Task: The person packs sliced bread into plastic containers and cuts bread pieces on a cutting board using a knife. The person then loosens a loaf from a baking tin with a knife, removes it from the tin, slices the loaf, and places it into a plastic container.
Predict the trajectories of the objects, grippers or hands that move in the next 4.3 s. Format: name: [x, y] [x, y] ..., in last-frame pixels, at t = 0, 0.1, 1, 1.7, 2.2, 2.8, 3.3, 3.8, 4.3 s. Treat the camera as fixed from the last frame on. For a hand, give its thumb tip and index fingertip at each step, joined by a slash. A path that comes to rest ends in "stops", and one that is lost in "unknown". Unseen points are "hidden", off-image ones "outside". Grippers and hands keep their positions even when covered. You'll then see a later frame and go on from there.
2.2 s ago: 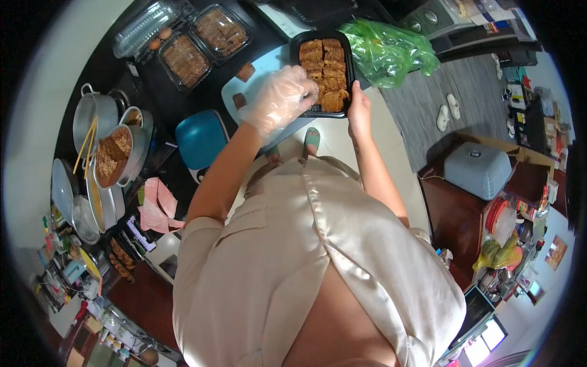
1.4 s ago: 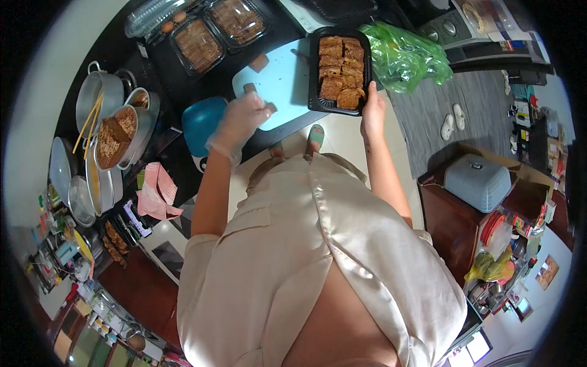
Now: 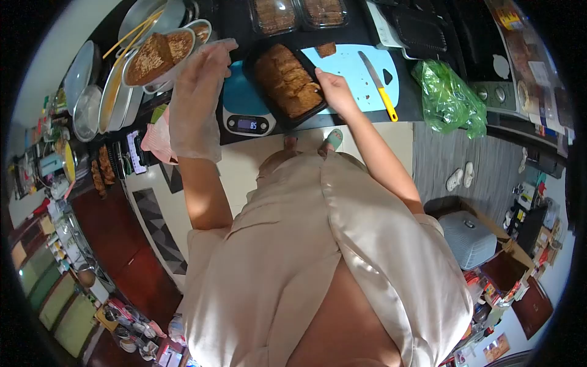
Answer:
black plastic tray of sliced bread: [287, 81] [279, 82] [237, 133] [210, 136] [203, 137] [270, 88] [263, 81] [262, 74] [260, 70]
blue digital kitchen scale: [244, 101] [244, 101] [254, 90] [253, 92] [251, 103] stops
left hand: [227, 53]/[235, 49] [211, 67]/[219, 63] [208, 153]/[206, 141] [174, 151]/[187, 144] [168, 147]/[177, 138] [241, 104]/[241, 99] [217, 114]/[223, 113] [223, 124]/[230, 123] [212, 124]/[220, 123]
right hand: [315, 70]/[308, 83] [308, 72]/[299, 83] [255, 109]/[253, 105] [257, 92]/[252, 83] [279, 120]/[290, 130] [306, 92]/[298, 85] [296, 93]/[292, 85] [293, 83]/[291, 75] [331, 76]/[329, 79]

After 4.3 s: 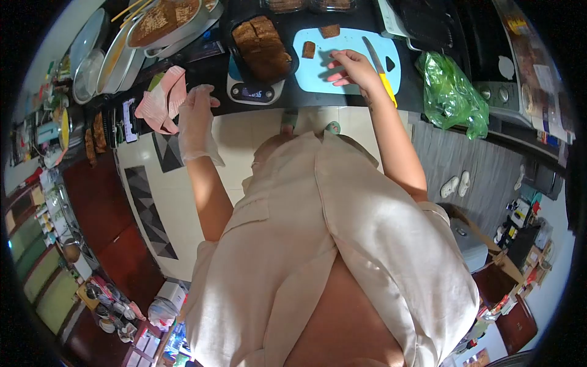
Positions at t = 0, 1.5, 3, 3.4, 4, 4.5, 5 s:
small bread slice: [330, 31] [327, 26] [263, 61] [348, 43] stops
left hand: [205, 88]/[213, 90] [333, 39]/[333, 30] [243, 63]/[247, 50] [270, 73]/[276, 59] [258, 75]/[254, 66] [203, 61]/[207, 60] [207, 66]/[215, 68]
right hand: [331, 53]/[329, 58] [346, 75]/[340, 79] [270, 77]/[272, 68] [347, 44]/[354, 44] [339, 51]/[344, 54] [301, 60]/[300, 60] [295, 65]/[288, 59]

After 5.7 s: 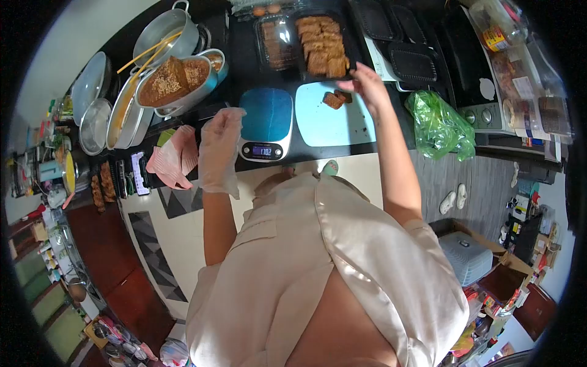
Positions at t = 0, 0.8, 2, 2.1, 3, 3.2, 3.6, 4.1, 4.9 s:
black plastic tray of sliced bread: [322, 46] [324, 27] [343, 41] stops
yellow-handled knife: [372, 115] [372, 115] [368, 119] [348, 124] [361, 121] [353, 128] [340, 115] [349, 132] [345, 132]
brown oat-topped bread loaf: [165, 82] [172, 76] [321, 106] [319, 104] [336, 114] [337, 113] [334, 112] [335, 113] [342, 112]
left hand: [236, 114]/[242, 116] [178, 97]/[166, 61] [332, 111]/[311, 99] [328, 103]/[304, 94] [326, 108]/[317, 113] [329, 112]/[316, 113] [328, 115]/[316, 117] [324, 115]/[312, 114] [329, 112]/[319, 114]
right hand: [352, 73]/[347, 64] [351, 46]/[352, 41] [371, 140]/[374, 135] [354, 143]/[357, 136] [362, 135]/[366, 138] [356, 144]/[362, 146] [345, 129]/[350, 130] [355, 154]/[358, 155] [343, 150]/[350, 152]

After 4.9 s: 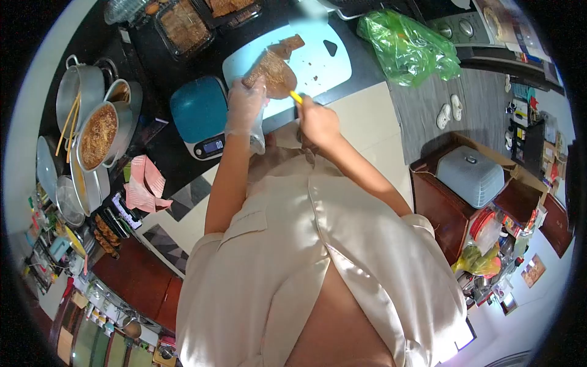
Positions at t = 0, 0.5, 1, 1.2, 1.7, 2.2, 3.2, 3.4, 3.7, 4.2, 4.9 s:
yellow-handled knife: [290, 92] [305, 97] [349, 79] [346, 79] [358, 76] [313, 93] [303, 86] [313, 97] [315, 94] [287, 76] [300, 95]
brown oat-topped bread loaf: [272, 74] [276, 67] [276, 67] [276, 67] [288, 76] [271, 79] [275, 70] [273, 71] [270, 74] [271, 72] [265, 78]
dark brown bread chunk: hidden [240, 84] [322, 50] [324, 52] stops
left hand: [263, 77]/[255, 81] [244, 93]/[231, 86] [321, 70]/[319, 54] [327, 77]/[328, 61] [274, 76]/[288, 58] [271, 79]/[262, 76] [281, 78]/[270, 67] [280, 81]/[266, 66] [277, 80]/[261, 69] [275, 80]/[264, 65] [274, 87]/[259, 72]
right hand: [297, 109]/[307, 108] [313, 111]/[321, 112] [348, 95]/[348, 103] [346, 92]/[344, 97] [358, 91]/[360, 97] [320, 107]/[326, 108] [311, 102]/[320, 104] [322, 113]/[331, 117] [320, 107]/[329, 112] [294, 88]/[304, 92] [306, 108]/[317, 113]

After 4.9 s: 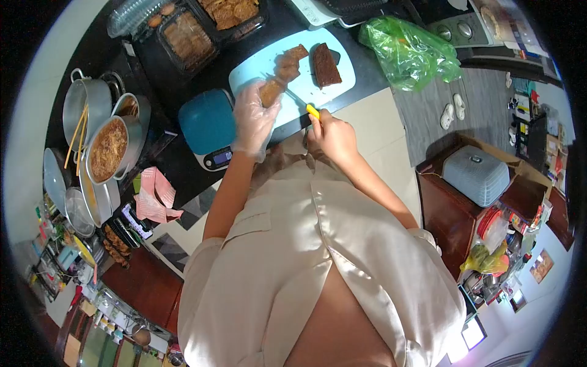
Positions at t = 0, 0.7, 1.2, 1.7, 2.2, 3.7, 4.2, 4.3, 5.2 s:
yellow-handled knife: [305, 106] [301, 104] [302, 109] [284, 99] [299, 114] [283, 110] [288, 118] [285, 114] [328, 104]
brown oat-topped bread loaf: [271, 91] [274, 89] [271, 93] [272, 92] [269, 95] [271, 92] [270, 92] [271, 92] [276, 78]
left hand: [280, 99]/[265, 84] [278, 97]/[266, 83] [277, 101]/[262, 87] [276, 99]/[263, 87] [274, 106]/[259, 93] [269, 107]/[257, 96] [270, 110]/[256, 98] [266, 110]/[253, 99] [274, 89]/[266, 59]
right hand: [312, 118]/[323, 122] [307, 116]/[316, 119] [308, 121]/[318, 125] [289, 113]/[301, 115] [305, 126]/[316, 130] [289, 124]/[301, 126] [295, 131]/[304, 133] [289, 127]/[299, 128] [327, 116]/[329, 128]

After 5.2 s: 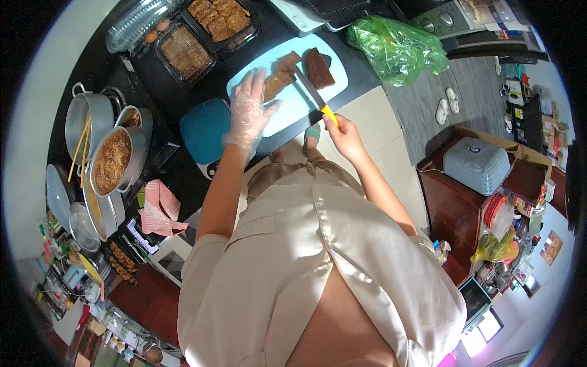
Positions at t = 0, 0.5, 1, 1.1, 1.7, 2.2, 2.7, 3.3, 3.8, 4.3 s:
yellow-handled knife: [323, 106] [353, 100] [355, 103] [353, 100] [341, 95] [345, 101] [328, 90] [330, 98] [340, 102] [330, 96]
dark brown bread chunk: [318, 70] [318, 70] [320, 82] [323, 79] [313, 85] [314, 86] [314, 86] [314, 85] [311, 87] [310, 89]
left hand: [271, 95]/[260, 67] [304, 79]/[314, 57] [309, 85]/[318, 71] [314, 80]/[322, 66] [321, 97]/[309, 73] [322, 92]/[309, 75] [321, 91]/[311, 75] [319, 92]/[310, 75] [317, 97]/[304, 80] [316, 95]/[305, 79]
right hand: [323, 117]/[327, 129] [352, 111]/[352, 123] [355, 113]/[355, 125] [353, 111]/[354, 123] [347, 108]/[355, 114] [350, 113]/[360, 119] [334, 102]/[344, 107] [334, 111]/[342, 115] [343, 113]/[353, 120] [334, 108]/[343, 114]

